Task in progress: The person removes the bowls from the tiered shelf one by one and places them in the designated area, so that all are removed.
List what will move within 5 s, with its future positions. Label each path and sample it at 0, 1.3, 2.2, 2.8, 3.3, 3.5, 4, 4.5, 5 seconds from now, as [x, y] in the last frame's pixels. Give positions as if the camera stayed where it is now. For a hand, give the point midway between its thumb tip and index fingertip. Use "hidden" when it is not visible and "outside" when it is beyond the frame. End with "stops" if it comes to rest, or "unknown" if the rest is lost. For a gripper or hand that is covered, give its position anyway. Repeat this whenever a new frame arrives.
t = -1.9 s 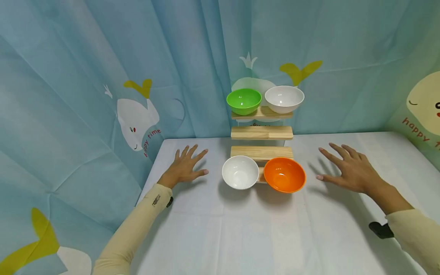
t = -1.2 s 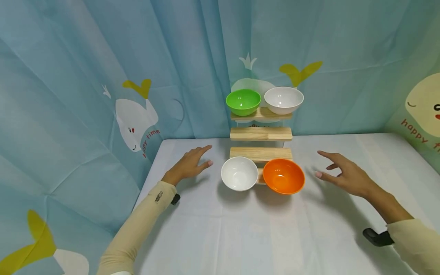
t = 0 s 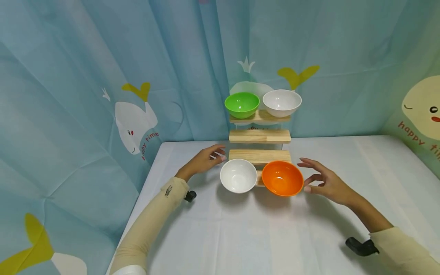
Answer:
right hand: [309, 173] [300, 178] [296, 178] [294, 179] [294, 179] [294, 179] [294, 179] [295, 181] [297, 185]

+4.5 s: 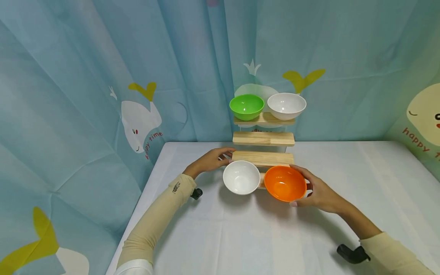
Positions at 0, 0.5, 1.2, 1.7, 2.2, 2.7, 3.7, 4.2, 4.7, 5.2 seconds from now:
orange bowl: [285, 184] [287, 188] [289, 198] [284, 206] [274, 216] [262, 221] [248, 226] [241, 228] [234, 227] [227, 227]
right hand: [299, 184] [301, 188] [303, 197] [298, 205] [288, 214] [276, 218] [262, 223] [256, 225] [249, 224] [241, 223]

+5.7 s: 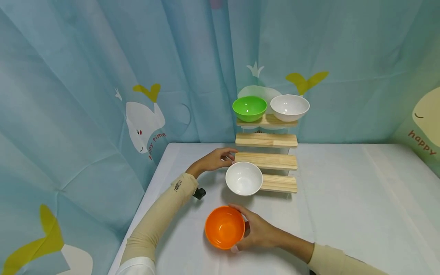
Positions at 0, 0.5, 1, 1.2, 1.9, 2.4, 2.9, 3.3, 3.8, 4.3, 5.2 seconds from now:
orange bowl: [225, 228] [220, 226] [218, 222] stops
right hand: [239, 224] [234, 222] [232, 219] [233, 218] [232, 219] [236, 220] [244, 224] [252, 226] [260, 218] [268, 197] [269, 180]

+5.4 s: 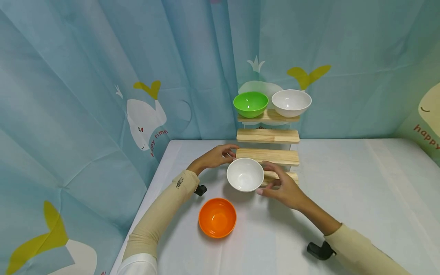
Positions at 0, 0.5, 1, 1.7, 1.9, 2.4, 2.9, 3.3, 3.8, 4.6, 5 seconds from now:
white bowl: [245, 175] [245, 175] [245, 175] [245, 175] [245, 175] [245, 175] [246, 176] [246, 177] [249, 178] [253, 180] [255, 182]
right hand: [268, 176] [264, 175] [261, 173] [257, 174] [257, 174] unknown

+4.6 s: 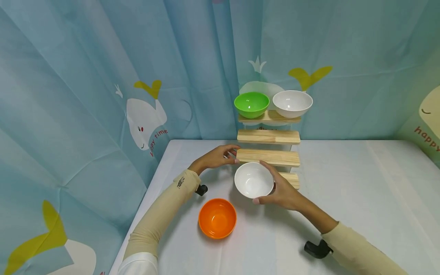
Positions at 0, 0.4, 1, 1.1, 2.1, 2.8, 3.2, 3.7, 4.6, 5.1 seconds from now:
white bowl: [254, 180] [255, 183] [258, 187] [259, 187] [264, 195] [263, 201] [260, 209] [259, 214] stops
right hand: [265, 180] [267, 183] [270, 186] [271, 187] [277, 194] [275, 200] [273, 206] [271, 212] [272, 214] [275, 214]

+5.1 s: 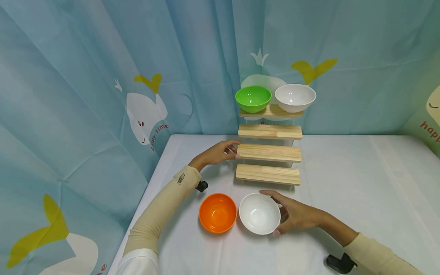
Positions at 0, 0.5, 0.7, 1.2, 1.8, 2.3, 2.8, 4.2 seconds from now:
right hand: [276, 210] [276, 210] [277, 210] [285, 201] [312, 161] [330, 125] [329, 100] [306, 93]

